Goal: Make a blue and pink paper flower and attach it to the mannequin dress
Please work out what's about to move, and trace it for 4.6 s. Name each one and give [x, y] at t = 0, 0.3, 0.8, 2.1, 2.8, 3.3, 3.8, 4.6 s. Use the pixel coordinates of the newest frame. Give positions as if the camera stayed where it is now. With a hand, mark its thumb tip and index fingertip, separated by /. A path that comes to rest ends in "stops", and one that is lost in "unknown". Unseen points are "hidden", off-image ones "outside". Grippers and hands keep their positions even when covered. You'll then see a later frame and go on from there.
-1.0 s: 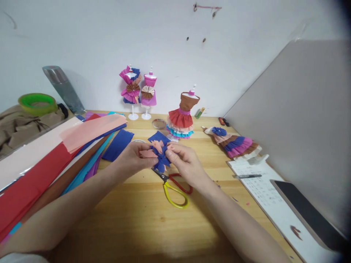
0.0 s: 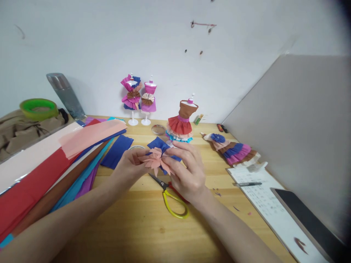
left hand: [162, 163]/[162, 160] [161, 165]/[164, 165] [162, 169]/[164, 174] [166, 165]/[158, 165] stops
right hand: [168, 162]/[160, 163] [164, 162]/[160, 164] [166, 161]/[162, 165] [156, 164]/[165, 162] [161, 158]/[164, 160] [164, 157]/[165, 162] [158, 161]/[162, 163] [160, 161]/[161, 161]

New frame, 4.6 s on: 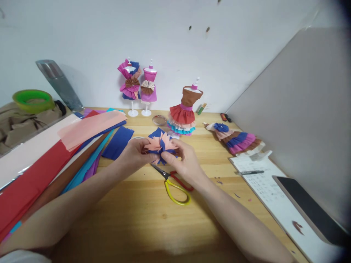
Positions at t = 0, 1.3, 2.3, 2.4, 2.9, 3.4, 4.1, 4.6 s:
left hand: [162, 158]/[160, 157] [159, 152]/[159, 157] [161, 146]/[158, 154] [162, 154]/[160, 152] [161, 158]/[161, 148] [155, 149]/[156, 140] [161, 157]/[158, 155] [162, 161]/[161, 156]
right hand: [161, 152]/[163, 152] [164, 148]/[170, 157] [160, 153]/[162, 154] [161, 151]/[164, 154] [164, 148]/[166, 150] [164, 146]/[167, 149] [156, 151]/[159, 154] [158, 152]/[161, 156]

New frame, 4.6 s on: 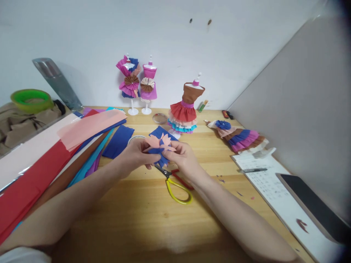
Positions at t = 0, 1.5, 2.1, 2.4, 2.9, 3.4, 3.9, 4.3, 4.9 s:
blue and pink paper flower: [161, 149] [157, 155] [156, 152] [156, 157] [155, 155] [153, 162] [154, 165] [156, 168] [156, 162]
left hand: [163, 160]/[162, 155] [162, 161]/[162, 148] [161, 161]/[161, 137] [154, 149]/[158, 140] [152, 141]/[155, 131] [158, 163]/[160, 143] [161, 168]/[157, 160] [160, 172]/[155, 161] [163, 172]/[159, 157]
right hand: [159, 151]/[162, 155] [156, 158]/[158, 161] [157, 156]/[158, 158] [157, 158]/[158, 159] [156, 161]/[157, 157] [154, 169]/[157, 163] [153, 171]/[156, 163] [155, 173]/[157, 166] [157, 169]/[161, 159]

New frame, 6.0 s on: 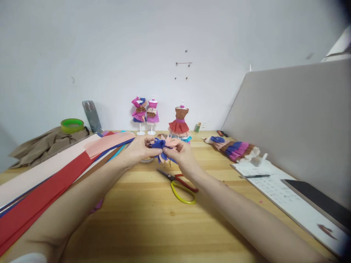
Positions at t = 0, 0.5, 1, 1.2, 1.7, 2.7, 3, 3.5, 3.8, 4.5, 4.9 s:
left hand: [165, 153]/[164, 151] [163, 151]/[162, 149] [165, 147]/[164, 141] [164, 148]/[165, 141] [165, 150]/[165, 146] [166, 149]/[166, 145] [166, 149]/[165, 150] [162, 149]/[160, 144] [158, 148]/[159, 143] [162, 148]/[161, 144] [164, 152]/[162, 145]
right hand: [161, 149]/[166, 148] [162, 149]/[168, 151] [165, 147]/[169, 148] [169, 144]/[170, 141] [168, 145]/[169, 149] [171, 143]/[172, 151] [171, 142]/[171, 146] [171, 144]/[170, 141] [174, 141]/[171, 144] [169, 142]/[171, 150] [170, 142]/[172, 150]

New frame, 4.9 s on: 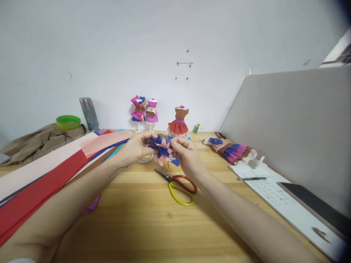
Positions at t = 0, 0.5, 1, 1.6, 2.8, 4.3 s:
left hand: [163, 152]/[161, 145] [160, 151]/[163, 145] [152, 146]/[154, 152] [155, 152]/[150, 155] [156, 153]/[153, 155] [158, 152]/[155, 155]
right hand: [169, 142]/[171, 150] [166, 146]/[168, 146] [166, 147]/[168, 152] [166, 149]/[168, 156] [168, 146]/[169, 153] [163, 149]/[169, 154]

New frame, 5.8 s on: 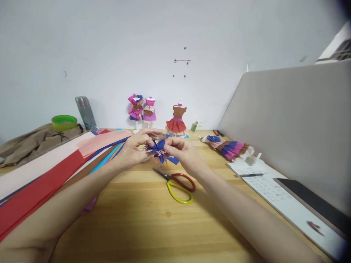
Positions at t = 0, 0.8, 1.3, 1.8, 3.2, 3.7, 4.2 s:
left hand: [158, 150]/[152, 151] [156, 155]/[156, 155] [156, 160]/[152, 158] [156, 161]/[154, 159] [155, 160]/[155, 161] [156, 157]/[154, 156] [156, 156]/[155, 153]
right hand: [161, 147]/[167, 153] [161, 147]/[165, 154] [158, 154]/[161, 153] [159, 153]/[163, 154] [161, 148]/[166, 154] [160, 150]/[166, 156] [160, 151]/[163, 159]

